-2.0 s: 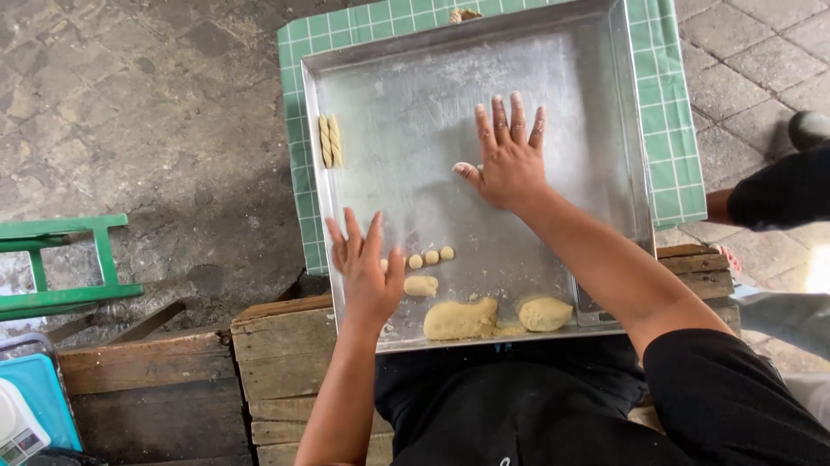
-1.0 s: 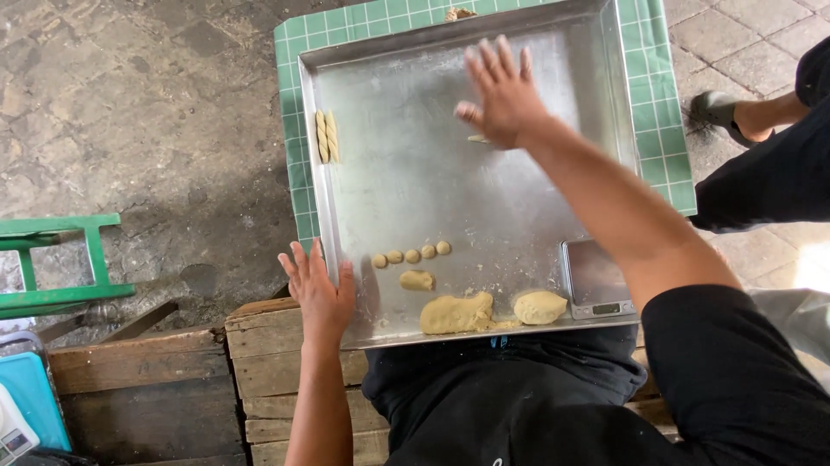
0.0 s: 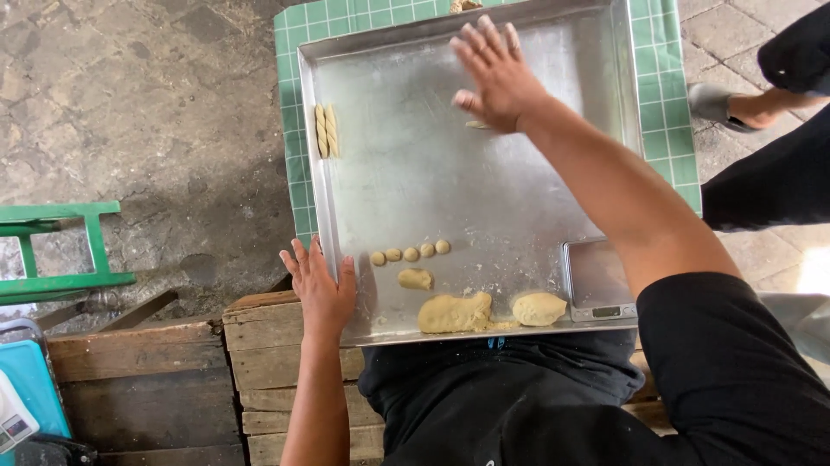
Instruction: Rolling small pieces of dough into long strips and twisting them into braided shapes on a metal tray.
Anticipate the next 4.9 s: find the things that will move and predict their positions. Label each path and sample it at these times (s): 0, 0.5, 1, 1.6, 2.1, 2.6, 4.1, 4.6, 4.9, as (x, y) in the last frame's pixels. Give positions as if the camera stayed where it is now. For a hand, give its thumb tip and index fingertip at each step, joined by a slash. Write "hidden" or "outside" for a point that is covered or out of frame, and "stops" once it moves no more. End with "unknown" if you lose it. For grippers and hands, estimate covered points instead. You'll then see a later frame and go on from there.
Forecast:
tapered twisted dough strip: (479, 124) (489, 161) (471, 158) (487, 184) (490, 155) (493, 118) (493, 118) (482, 100) (424, 96)
right hand: (449, 95)/(452, 40) (488, 165)/(488, 95) (445, 165)/(460, 100) (482, 191)/(490, 122) (442, 187)/(463, 128) unknown

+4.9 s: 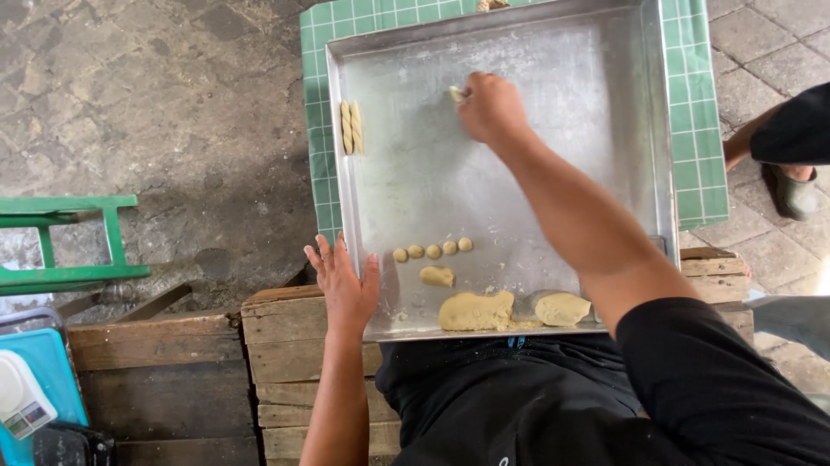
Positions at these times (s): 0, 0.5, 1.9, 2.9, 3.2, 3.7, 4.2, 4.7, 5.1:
tapered twisted dough strip: (458, 95) (375, 123) stops
small dough ball: (466, 243) (466, 243) (466, 243) (466, 243) (473, 236) (487, 222) (505, 209) (496, 209) (490, 211)
left hand: (371, 257)/(338, 235) (371, 254)/(336, 230) (369, 131)/(363, 128) (394, 141)/(356, 103) (460, 262)/(453, 236) (452, 258)/(443, 255) (498, 214)/(496, 207) (496, 214)/(491, 204) (485, 214)/(482, 211)
right hand: (464, 100)/(469, 99) (464, 63)/(465, 66) (469, 192)/(468, 169) (495, 260)/(496, 238) (465, 250)/(471, 242) (485, 226)/(487, 221) (503, 215)/(512, 202) (499, 213)/(505, 204) (495, 222)/(503, 213)

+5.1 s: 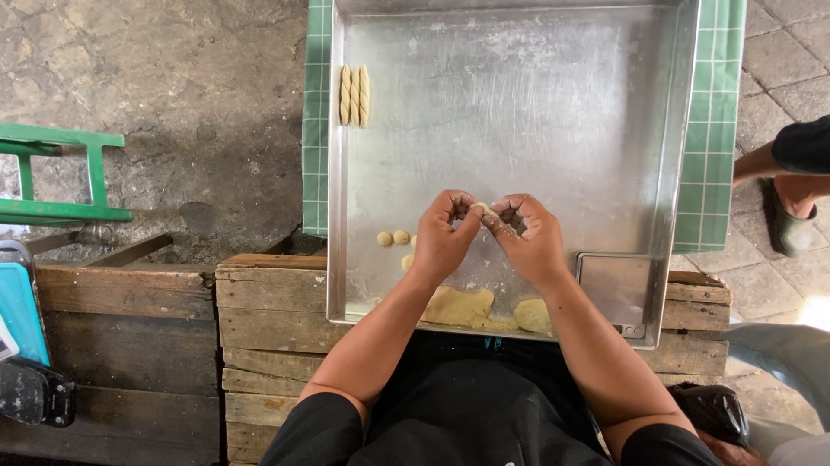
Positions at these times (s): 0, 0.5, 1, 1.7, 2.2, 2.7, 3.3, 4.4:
small dough ball: (481, 208) (493, 208) (495, 215) (508, 216) (516, 218) (505, 218) (517, 215) (508, 199)
left hand: (475, 210)/(473, 207) (477, 212)/(485, 207) (491, 219)/(490, 208) (502, 226)/(501, 214) (505, 220)/(506, 215) (499, 220)/(497, 215) (509, 227)/(512, 211) (500, 192)/(503, 193)
right hand: (484, 220)/(494, 212) (485, 218)/(499, 201) (497, 220)/(502, 215) (506, 224)/(516, 217) (513, 221)/(525, 218) (509, 228)/(516, 226) (520, 222)/(526, 217) (513, 199)/(520, 200)

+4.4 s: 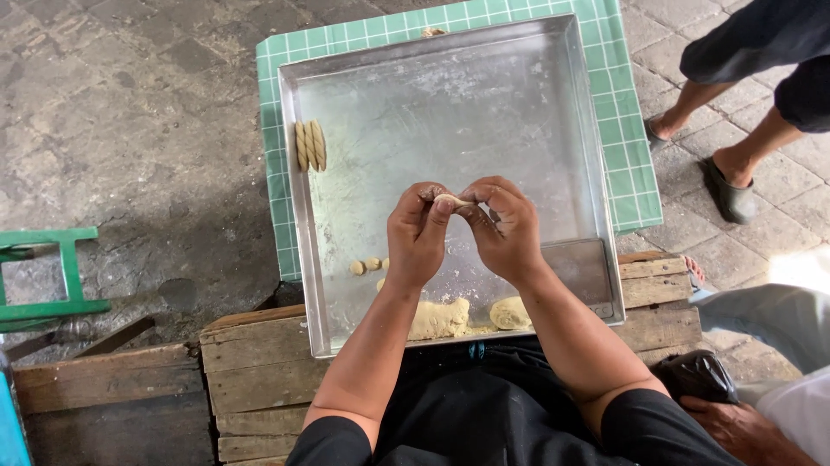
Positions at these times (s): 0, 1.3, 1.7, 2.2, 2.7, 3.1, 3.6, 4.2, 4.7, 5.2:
small dough ball: (454, 202) (449, 205) (443, 206) (435, 204) (433, 203) (445, 217) (457, 239) (464, 278) (471, 302) (473, 309)
left hand: (445, 197)/(449, 197) (437, 210)/(440, 201) (439, 212)/(435, 201) (430, 212)/(429, 199) (426, 200)/(430, 200) (437, 218)/(444, 217) (445, 238)/(450, 240) (459, 288)/(463, 286) (462, 309)/(463, 294) (468, 313)/(473, 306)
right hand: (459, 202)/(465, 201) (449, 211)/(457, 198) (447, 205)/(448, 201) (441, 210)/(445, 199) (449, 207)/(446, 191) (447, 226)/(453, 220) (466, 239)/(471, 217) (473, 279)/(477, 265) (483, 307)/(486, 291) (479, 313)/(486, 288)

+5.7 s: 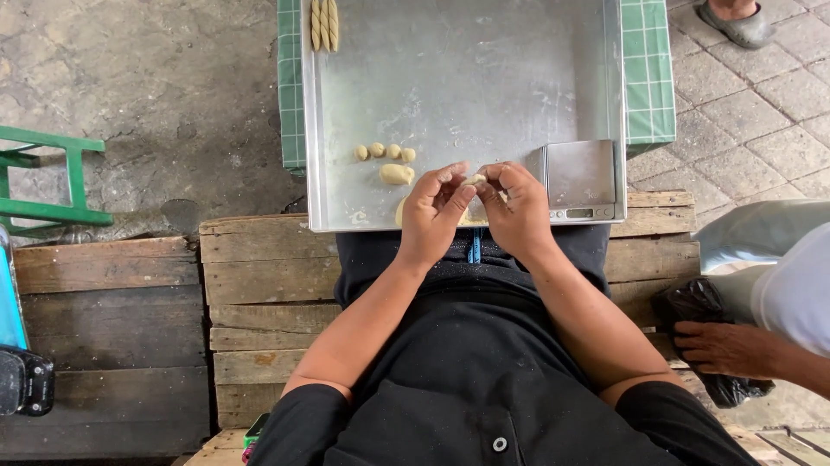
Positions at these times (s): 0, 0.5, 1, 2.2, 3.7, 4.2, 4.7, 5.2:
small dough ball: (476, 180) (473, 179) (472, 183) (469, 192) (462, 188) (460, 196) stops
left hand: (468, 184)/(464, 173) (466, 184)/(462, 177) (467, 188)/(466, 182) (460, 198)/(456, 189) (442, 187)/(449, 179) (448, 190)/(452, 215) (447, 193)/(451, 219) (445, 199)/(447, 226)
right hand: (476, 180)/(477, 180) (478, 178)/(480, 180) (478, 181)/(477, 183) (469, 201)/(477, 185) (460, 201)/(474, 188) (462, 205)/(466, 188) stops

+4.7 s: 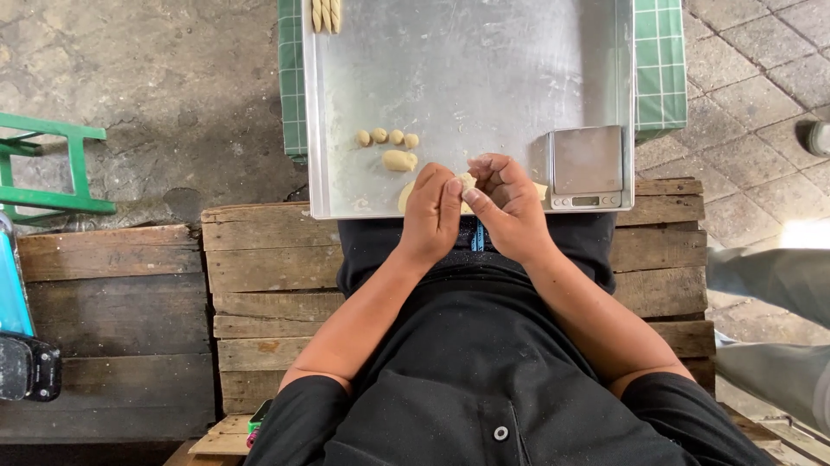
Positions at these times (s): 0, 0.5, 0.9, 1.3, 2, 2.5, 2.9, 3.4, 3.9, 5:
left hand: (452, 180)/(455, 206) (450, 186)/(451, 213) (451, 181)/(448, 210) (452, 181)/(450, 211) (459, 184)/(456, 204) (456, 187)/(468, 182) (464, 181)/(465, 183) (461, 188)/(469, 186) (455, 185)/(460, 184) (464, 179)/(470, 172)
right hand: (474, 188)/(472, 167) (471, 190)/(472, 174) (473, 193)/(477, 172) (472, 191)/(474, 171) (472, 186)/(471, 182) (477, 182)/(477, 185) (480, 179)/(470, 167) (470, 191)/(477, 162) (469, 186)/(474, 182) (478, 181)/(481, 178)

